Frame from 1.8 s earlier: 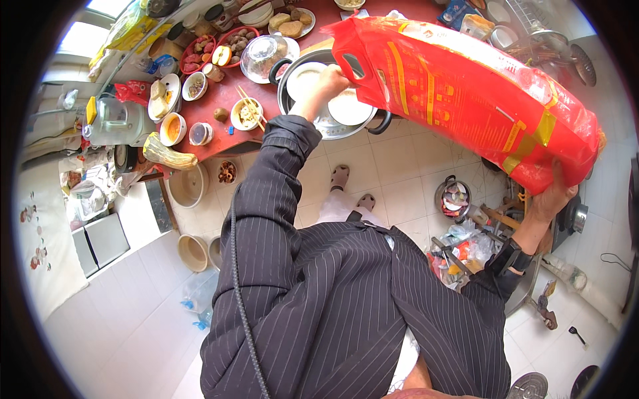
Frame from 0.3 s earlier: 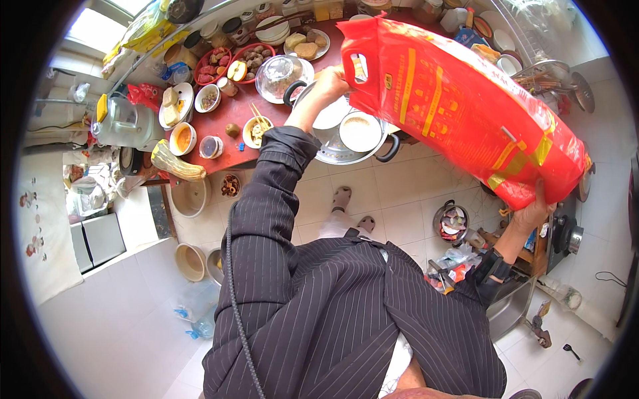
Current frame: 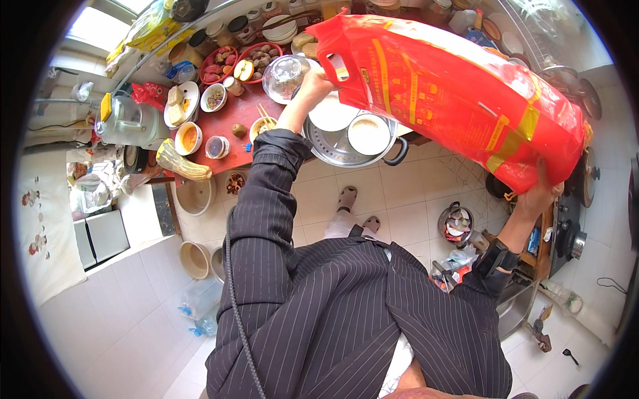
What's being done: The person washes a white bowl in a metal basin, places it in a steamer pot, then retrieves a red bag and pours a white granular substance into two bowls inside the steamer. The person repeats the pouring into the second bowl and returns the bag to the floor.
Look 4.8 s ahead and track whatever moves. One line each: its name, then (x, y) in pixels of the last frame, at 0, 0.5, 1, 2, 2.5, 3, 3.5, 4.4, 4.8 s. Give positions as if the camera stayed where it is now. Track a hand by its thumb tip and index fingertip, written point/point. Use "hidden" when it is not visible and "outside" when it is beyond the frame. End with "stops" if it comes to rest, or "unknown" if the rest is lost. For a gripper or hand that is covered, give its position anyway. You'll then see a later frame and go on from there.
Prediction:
large red plastic bag: (454, 95) (425, 78) (436, 93) (430, 81) (443, 103) (447, 106) (454, 106) (513, 163) (515, 187)
left hand: (341, 84)/(342, 80) (330, 101)/(332, 94) (335, 94)/(338, 88) (329, 96)/(329, 91) (342, 89)/(345, 82) (344, 80)/(347, 74) (343, 72)/(351, 69) (589, 171)/(578, 157) (600, 319)/(603, 252)
right hand: (542, 157)/(553, 147) (527, 107)/(534, 90) (531, 146)/(540, 134) (523, 123)/(529, 109) (520, 165)/(529, 156) (509, 164)/(516, 158) (505, 169)/(512, 162) (470, 196)/(460, 179) (453, 197)/(439, 180)

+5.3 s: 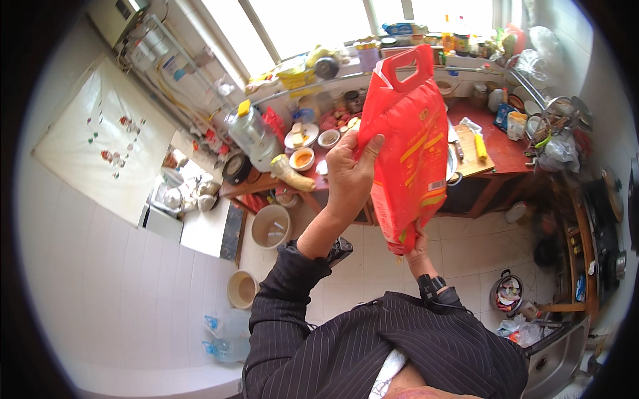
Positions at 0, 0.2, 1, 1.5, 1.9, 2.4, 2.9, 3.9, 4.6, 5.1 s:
large red plastic bag: (407, 152) (343, 179) (301, 234) (313, 213) (318, 199) (308, 207) (321, 212) (315, 214) (296, 227) (290, 220)
small blue clip: (349, 174) (349, 174) (349, 174) (349, 174) (349, 174) (349, 174) (349, 174) hidden hidden (312, 174)
left hand: (382, 139)/(380, 131) (313, 173)/(312, 172) (269, 253)/(272, 240) (297, 244)/(299, 238) (308, 237)/(305, 230) (295, 233)/(295, 228) (294, 247)/(294, 246) (297, 240)/(296, 242) (285, 251)/(285, 255) (280, 241)/(280, 246)
right hand: (420, 219)/(408, 212) (370, 237)/(362, 237) (288, 239)/(286, 231) (305, 225)/(303, 221) (310, 216)/(309, 211) (305, 204)/(283, 202) (297, 223)/(296, 220) (323, 162)/(320, 161) (355, 179)/(353, 180) (311, 173)/(304, 166)

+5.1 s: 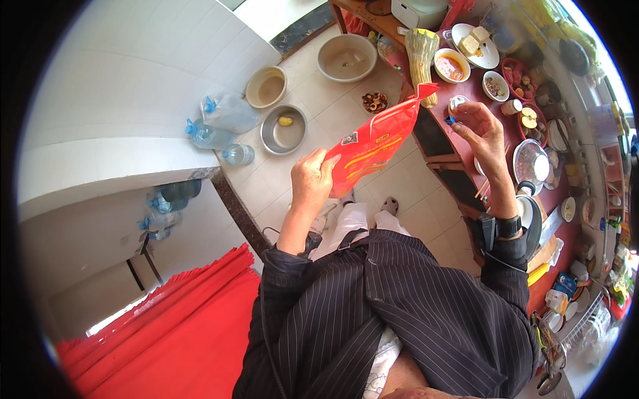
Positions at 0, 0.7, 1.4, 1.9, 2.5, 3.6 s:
large red plastic bag: (371, 145) (293, 109) (278, 52) (266, 17) outside outside
small blue clip: (450, 121) (245, 90) (243, 30) (236, 4) outside outside
left hand: (335, 157)/(330, 161) (297, 114)/(294, 114) (262, 60)/(261, 64) (253, 27)/(254, 26) outside outside
right hand: (454, 129)/(456, 112) (299, 92)/(282, 83) (293, 31)/(283, 19) (276, 0)/outside outside outside

